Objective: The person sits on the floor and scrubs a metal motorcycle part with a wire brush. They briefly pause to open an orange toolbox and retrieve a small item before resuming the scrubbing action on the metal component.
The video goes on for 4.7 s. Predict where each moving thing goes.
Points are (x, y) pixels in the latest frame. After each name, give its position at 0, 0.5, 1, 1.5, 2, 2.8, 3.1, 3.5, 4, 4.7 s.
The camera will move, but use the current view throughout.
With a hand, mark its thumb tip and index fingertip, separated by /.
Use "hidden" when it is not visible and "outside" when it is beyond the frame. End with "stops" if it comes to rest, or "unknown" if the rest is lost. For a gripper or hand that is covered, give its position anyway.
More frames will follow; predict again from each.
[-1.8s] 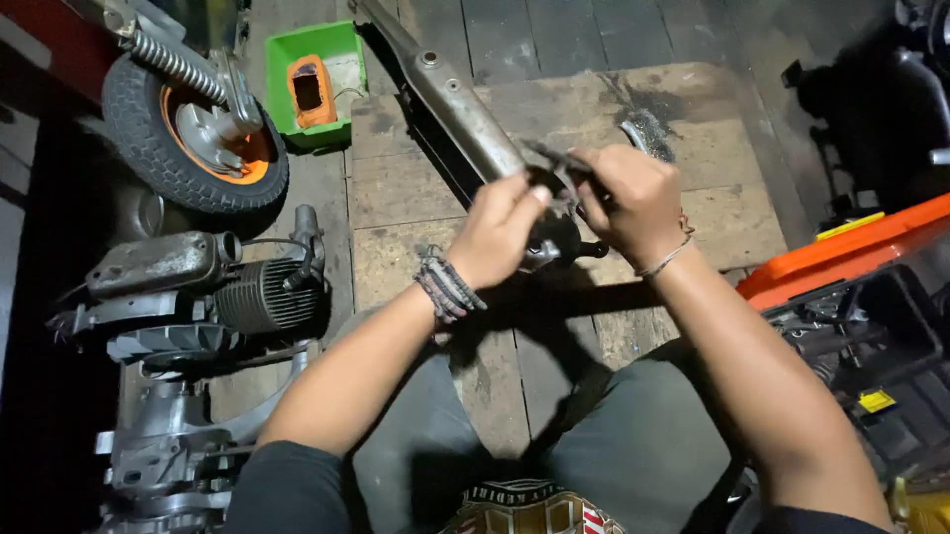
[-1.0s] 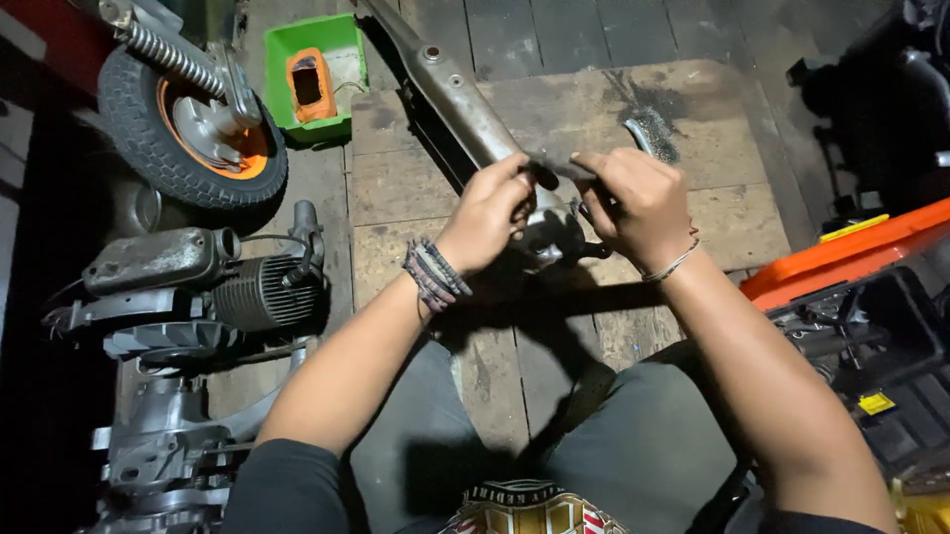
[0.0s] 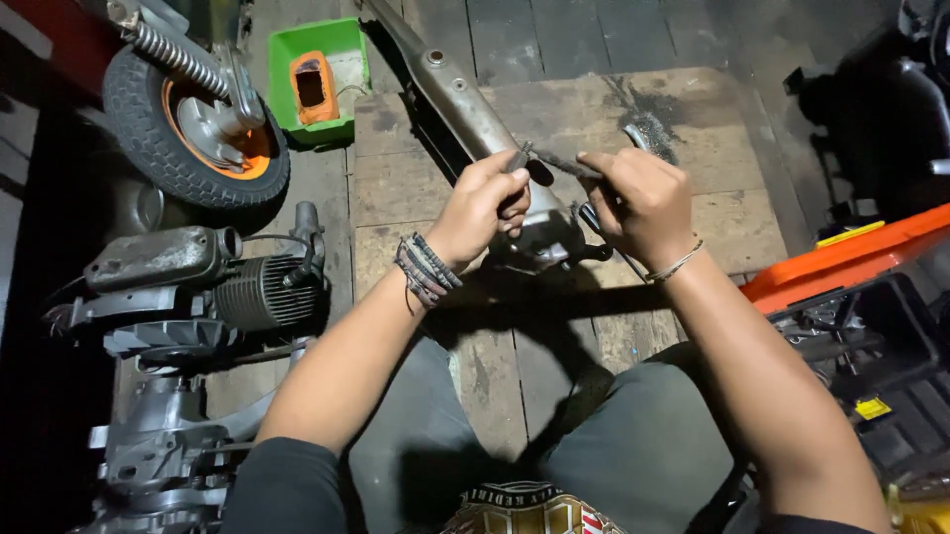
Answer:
small dark cylindrical metal part: (520, 159) (521, 175) (516, 160) (530, 185) (529, 174) (526, 174) (521, 158) (529, 189) (505, 150) (529, 182)
left hand: (524, 173)/(526, 184) (531, 179)/(541, 186) (514, 179)/(537, 179) (522, 190)/(548, 181) (527, 186)/(542, 193) (528, 180)/(550, 185) (529, 195)/(552, 204) (544, 204)/(555, 214) (514, 167)/(529, 162) (542, 200)/(559, 199)
right hand: (593, 175)/(580, 161) (585, 182)/(577, 164) (602, 173)/(591, 163) (583, 191)/(570, 171) (588, 180)/(574, 161) (588, 185)/(579, 165) (585, 181)/(578, 157) (577, 187)/(570, 170) (603, 172)/(594, 170) (579, 188)/(575, 168)

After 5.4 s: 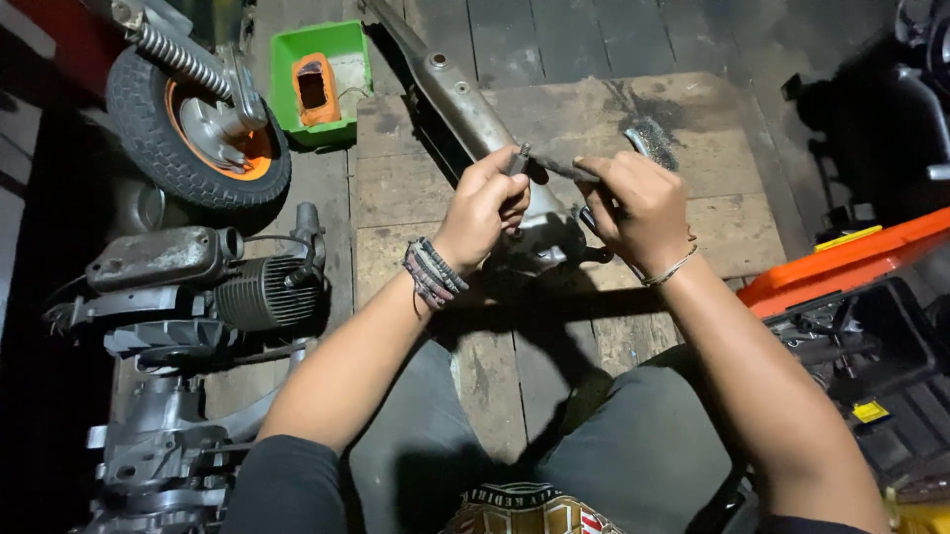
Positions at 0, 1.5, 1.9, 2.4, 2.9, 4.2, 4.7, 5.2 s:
small dark cylindrical metal part: (518, 162) (509, 155) (526, 183) (521, 188) (504, 151) (525, 170) stops
flat black brush: (568, 171) (568, 164) (556, 176) (551, 180) (592, 142) (571, 183) (588, 168) (596, 170)
left hand: (521, 179)/(539, 173) (522, 167)/(529, 169) (546, 199)/(559, 202) (536, 209)/(560, 203) (509, 164)/(518, 170) (521, 188)/(539, 177) (534, 185)/(548, 177) (536, 185)/(550, 177)
right hand: (590, 178)/(577, 167) (587, 177)/(581, 175) (581, 189)/(568, 173) (575, 195)/(570, 173) (610, 165)/(605, 154) (581, 199)/(588, 194) (603, 190)/(602, 186) (614, 192)/(612, 190)

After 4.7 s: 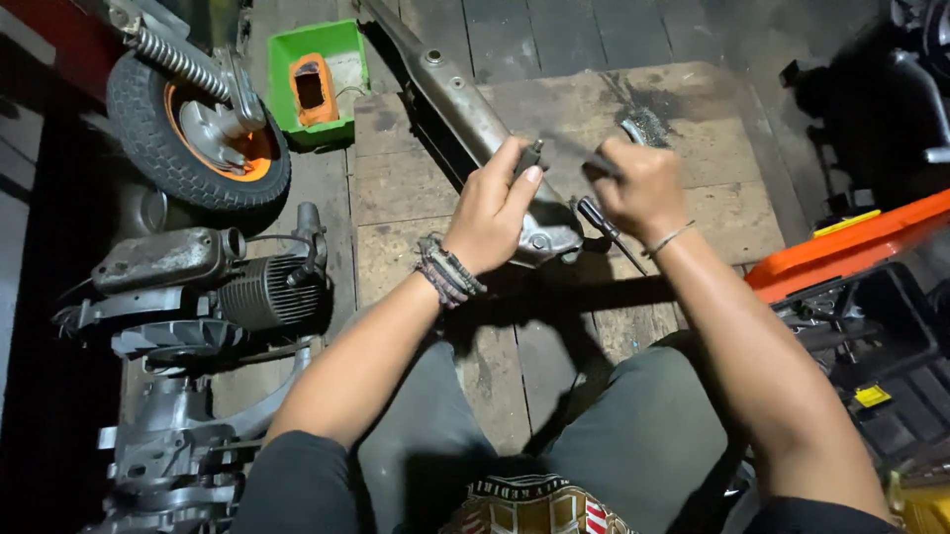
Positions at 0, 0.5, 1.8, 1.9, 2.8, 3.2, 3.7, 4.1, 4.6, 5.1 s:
small dark cylindrical metal part: (528, 156) (529, 158) (531, 160) (533, 163) (532, 163) (538, 171) (511, 143) (548, 180) (494, 139) (520, 159)
flat black brush: (586, 156) (595, 158) (579, 147) (571, 147) (564, 150) (564, 150) (588, 132) (561, 153) (568, 147) (572, 149)
left hand: (531, 172)/(545, 164) (533, 172)/(547, 164) (529, 170)/(548, 157) (525, 175)/(543, 165) (531, 171)/(547, 169) (534, 176)/(550, 187) (510, 158)/(526, 150) (551, 190)/(556, 192) (503, 155)/(516, 144) (526, 170)/(529, 150)
right hand: (601, 177)/(601, 174) (613, 179)/(611, 177) (594, 168)/(594, 152) (587, 167)/(589, 157) (579, 173)/(594, 173) (578, 174)/(590, 167) (602, 158)/(609, 159) (576, 177)/(591, 176) (584, 169)/(598, 163) (585, 170)/(592, 162)

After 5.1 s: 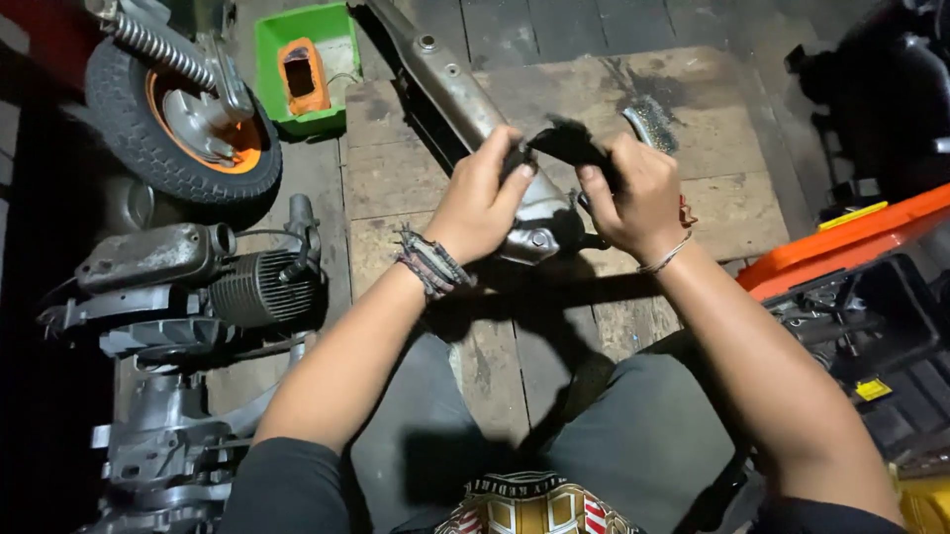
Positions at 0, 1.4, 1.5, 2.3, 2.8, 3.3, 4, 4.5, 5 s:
small dark cylindrical metal part: (518, 156) (516, 145) (544, 176) (493, 129) (536, 177) (529, 154) (510, 137) (533, 163) (493, 130)
flat black brush: (573, 145) (580, 142) (564, 151) (596, 124) (560, 157) (569, 150) (577, 143) (567, 152) (590, 131)
left hand: (525, 167)/(528, 147) (520, 162)/(533, 157) (550, 187)/(556, 191) (497, 140)/(506, 127) (545, 187)/(550, 179) (533, 170)/(548, 154) (512, 154)/(528, 136) (531, 170)/(551, 168) (495, 149)/(508, 136)
right hand: (586, 168)/(593, 159) (593, 165)/(600, 160) (576, 173)/(587, 169) (611, 148)/(624, 146) (575, 171)/(584, 173) (587, 170)/(590, 163) (592, 163)/(605, 170) (586, 172)/(589, 163) (610, 160)/(618, 159)

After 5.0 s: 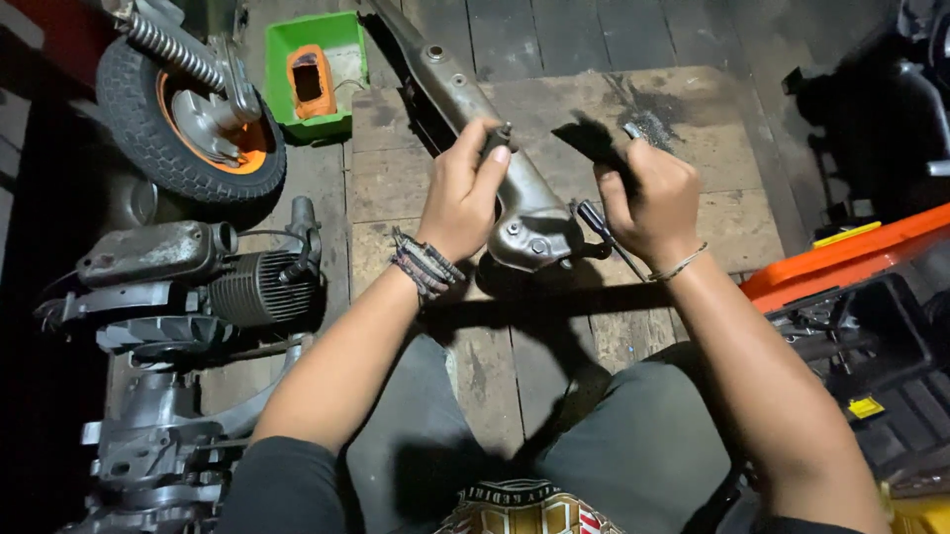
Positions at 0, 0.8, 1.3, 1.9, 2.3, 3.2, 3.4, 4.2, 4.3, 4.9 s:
small dark cylindrical metal part: (497, 138) (540, 178) (497, 135) (539, 180) (540, 176) (534, 175) (535, 182) (514, 145) (535, 182) (522, 154)
flat black brush: (592, 142) (564, 162) (581, 154) (558, 162) (559, 156) (563, 162) (558, 169) (582, 155) (561, 165) (567, 157)
left hand: (499, 156)/(512, 144) (541, 194)/(554, 190) (505, 155)/(518, 146) (542, 188)/(554, 188) (539, 187)/(553, 183) (539, 187)/(552, 174) (541, 194)/(553, 188) (521, 163)/(526, 147) (542, 196)/(557, 188) (530, 172)/(543, 157)
right hand: (610, 171)/(619, 171) (585, 183)/(588, 180) (601, 177)/(605, 174) (580, 185)/(581, 179) (580, 183)/(586, 181) (584, 182)/(586, 181) (581, 188)/(584, 187) (600, 176)/(606, 176) (582, 183)/(585, 184) (591, 179)/(597, 176)

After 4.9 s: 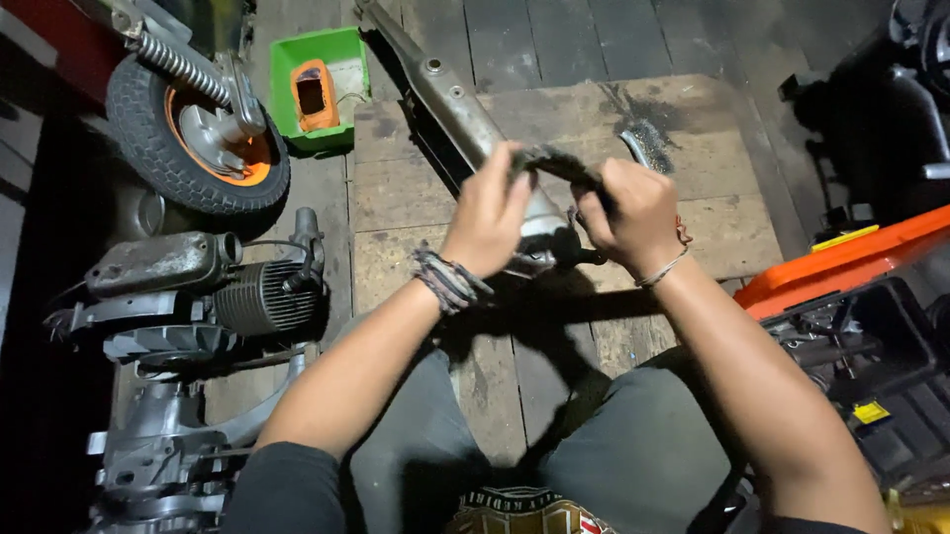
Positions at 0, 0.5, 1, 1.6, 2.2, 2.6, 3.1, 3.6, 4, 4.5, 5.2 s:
small dark cylindrical metal part: (520, 163) (535, 186) (511, 157) (537, 178) (517, 159) (529, 170) (509, 157) (545, 195) (515, 170) (550, 191) (543, 199)
flat black brush: (564, 166) (564, 172) (580, 162) (569, 171) (575, 164) (569, 167) (580, 166) (559, 181) (592, 155) (572, 172) (547, 186)
left hand: (527, 181)/(540, 166) (538, 201)/(551, 189) (515, 170)/(518, 151) (534, 191)/(556, 187) (520, 175)/(532, 163) (524, 189)/(540, 177) (514, 169)/(523, 152) (544, 205)/(561, 197) (527, 183)/(531, 159) (560, 200)/(568, 187) (544, 213)/(552, 207)
right hand: (588, 187)/(594, 184) (585, 191)/(584, 190) (596, 186)/(605, 186) (588, 191)/(591, 191) (596, 183)/(609, 185) (588, 187)/(594, 178) (606, 187)/(612, 188) (581, 199)/(586, 197) (610, 178)/(617, 182) (594, 188)/(593, 190) (572, 198)/(575, 197)

